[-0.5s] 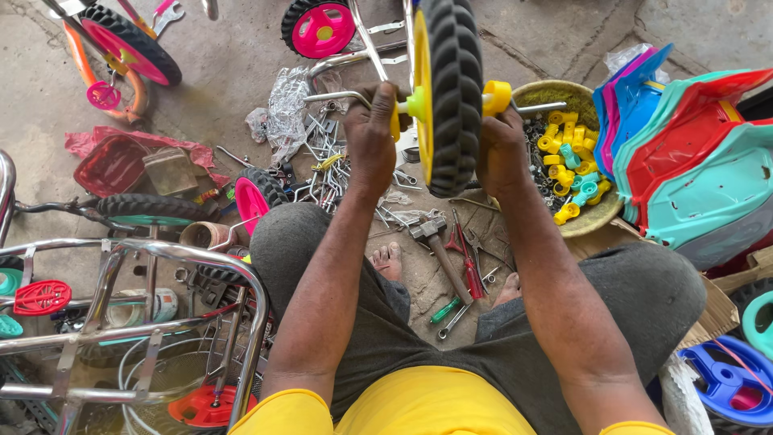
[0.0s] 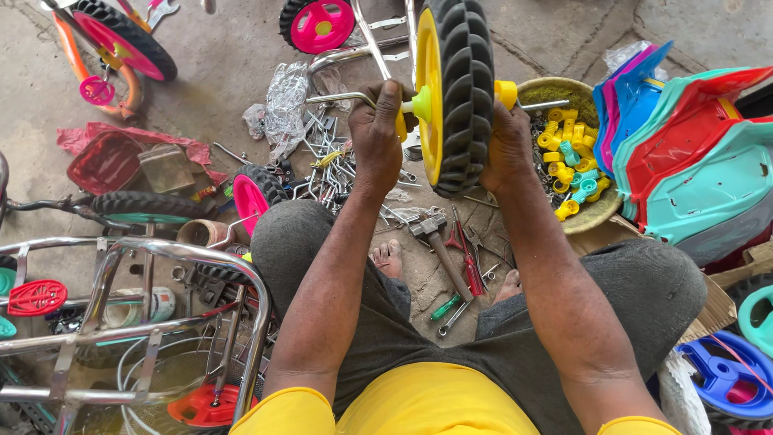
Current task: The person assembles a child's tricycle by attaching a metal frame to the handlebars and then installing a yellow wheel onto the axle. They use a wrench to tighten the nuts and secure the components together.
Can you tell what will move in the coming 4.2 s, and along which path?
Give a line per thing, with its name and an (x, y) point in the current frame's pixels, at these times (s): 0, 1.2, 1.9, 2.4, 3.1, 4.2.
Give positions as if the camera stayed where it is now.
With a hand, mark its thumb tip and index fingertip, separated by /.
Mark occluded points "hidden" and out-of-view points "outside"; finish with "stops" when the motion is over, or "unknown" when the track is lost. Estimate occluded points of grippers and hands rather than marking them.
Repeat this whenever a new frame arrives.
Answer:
yellow wheel with black tire and crank axle: (454, 97) (448, 95) (447, 74) (437, 60) (440, 58) (434, 72)
left hand: (392, 84)/(403, 93) (388, 89)/(404, 99) (386, 76)/(396, 69) (390, 69)/(384, 55) (390, 69)/(387, 42) (381, 79)/(383, 58)
right hand: (485, 93)/(475, 87) (481, 95)/(473, 94) (515, 61)/(480, 82) (489, 45)/(455, 60) (474, 60)/(460, 57) (466, 88)/(461, 80)

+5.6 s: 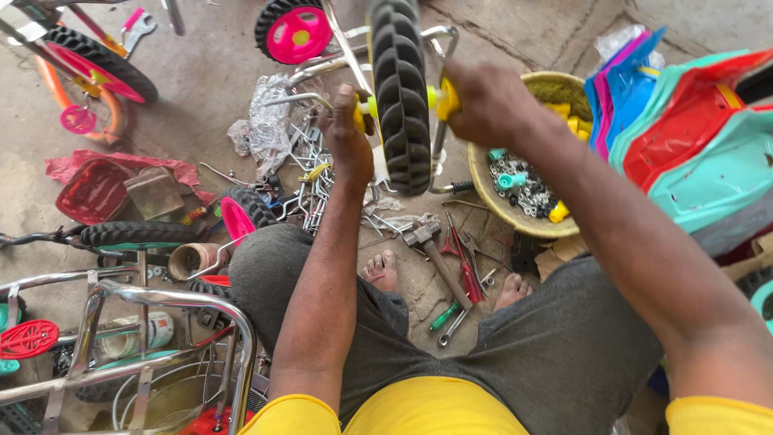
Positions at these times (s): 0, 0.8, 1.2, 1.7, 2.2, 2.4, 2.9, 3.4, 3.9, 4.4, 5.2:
yellow wheel with black tire and crank axle: (400, 94) (399, 93) (412, 99) (424, 93) (424, 96) (419, 96) (402, 97) (399, 99) (409, 103) (419, 100) (408, 102)
left hand: (343, 90)/(365, 105) (331, 105)/(342, 92) (382, 120)/(370, 90) (373, 120)/(379, 87) (363, 107)/(378, 97) (360, 108)/(374, 94) (343, 105)/(358, 101) (337, 108)/(360, 98) (328, 107)/(359, 96) (297, 114)/(323, 105) (325, 113)/(350, 113)
right hand: (458, 107)/(452, 85) (463, 112)/(450, 67) (440, 119)/(439, 78) (443, 105)/(438, 78) (464, 132)/(464, 83) (458, 128)/(459, 89) (452, 123)/(441, 78) (454, 113)/(448, 78) (452, 127)/(441, 86) (511, 108)/(508, 80) (518, 119)/(517, 107)

